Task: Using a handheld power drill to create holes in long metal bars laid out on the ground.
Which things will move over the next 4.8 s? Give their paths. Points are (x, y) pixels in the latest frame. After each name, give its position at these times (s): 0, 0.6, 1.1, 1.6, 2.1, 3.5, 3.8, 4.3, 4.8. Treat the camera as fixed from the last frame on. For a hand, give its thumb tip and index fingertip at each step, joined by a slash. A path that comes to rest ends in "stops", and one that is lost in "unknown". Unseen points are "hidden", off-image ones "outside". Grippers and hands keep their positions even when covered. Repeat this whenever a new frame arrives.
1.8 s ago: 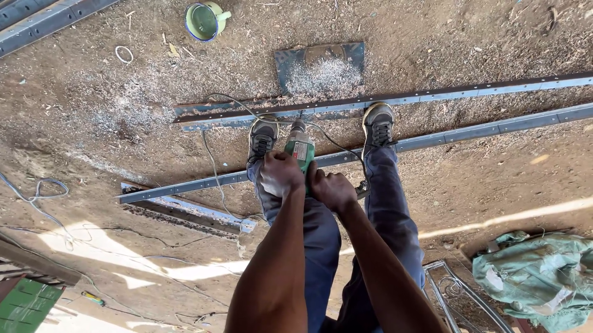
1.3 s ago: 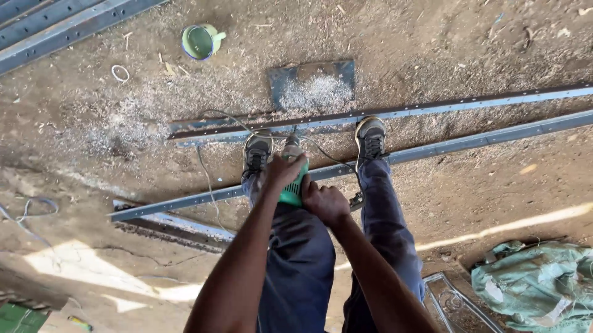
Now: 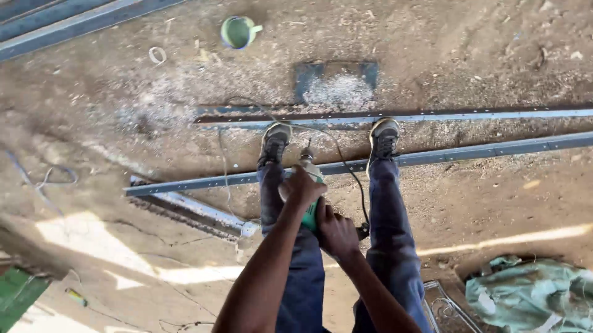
green corded power drill: (309, 187) (294, 182) (288, 170) (283, 168) (286, 167) (283, 150) stops
left hand: (324, 189)/(295, 169) (302, 166)/(295, 163) (302, 151)/(297, 151) (295, 150)/(289, 151) (298, 149)/(291, 151) (289, 157)/(288, 155) (287, 155)/(286, 150) (288, 150)/(285, 146) (289, 146)/(288, 143)
right hand: (320, 228)/(322, 197) (311, 210)/(308, 183) (298, 196)/(296, 171) (296, 194)/(294, 171) (299, 194)/(299, 172) (300, 185)/(303, 179) (292, 181)/(299, 176) (287, 179)/(294, 164) (294, 176)/(295, 164)

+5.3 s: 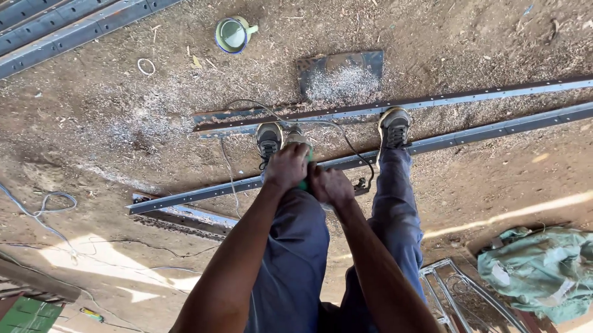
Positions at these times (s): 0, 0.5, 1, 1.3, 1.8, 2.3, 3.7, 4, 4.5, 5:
green corded power drill: (298, 157) (298, 155) (299, 153) (304, 149) (303, 150) (299, 152) (312, 153) (315, 153) (304, 143) (297, 163)
left hand: (304, 157)/(304, 154) (303, 157)/(303, 153) (310, 157)/(311, 152) (311, 158)/(312, 152) (306, 156)/(309, 151) (311, 159)/(311, 154) (314, 154)/(316, 155) (316, 154)/(318, 156) (298, 141)/(302, 145) (306, 168)/(308, 158)
right hand: (313, 184)/(314, 168) (311, 184)/(312, 166) (310, 183)/(312, 166) (312, 183)/(312, 169) (311, 182)/(313, 169) (310, 189)/(312, 172) (311, 184)/(316, 167) (308, 184)/(309, 180) (302, 172)/(306, 167) (298, 193)/(301, 177)

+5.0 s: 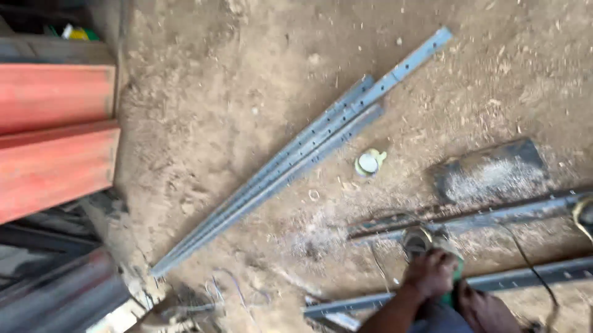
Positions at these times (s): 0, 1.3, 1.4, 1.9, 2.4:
green corded power drill: (447, 269) (455, 257) (456, 257) (448, 266) (458, 271)
left hand: (452, 275)/(454, 264) (450, 254)/(456, 257) (451, 253)/(456, 256) (475, 257)/(434, 243) (493, 266)/(451, 247)
right hand: (463, 307)/(461, 286) (465, 289)/(470, 282) (469, 290)/(473, 283) (463, 292)/(470, 283) (474, 306)/(478, 284)

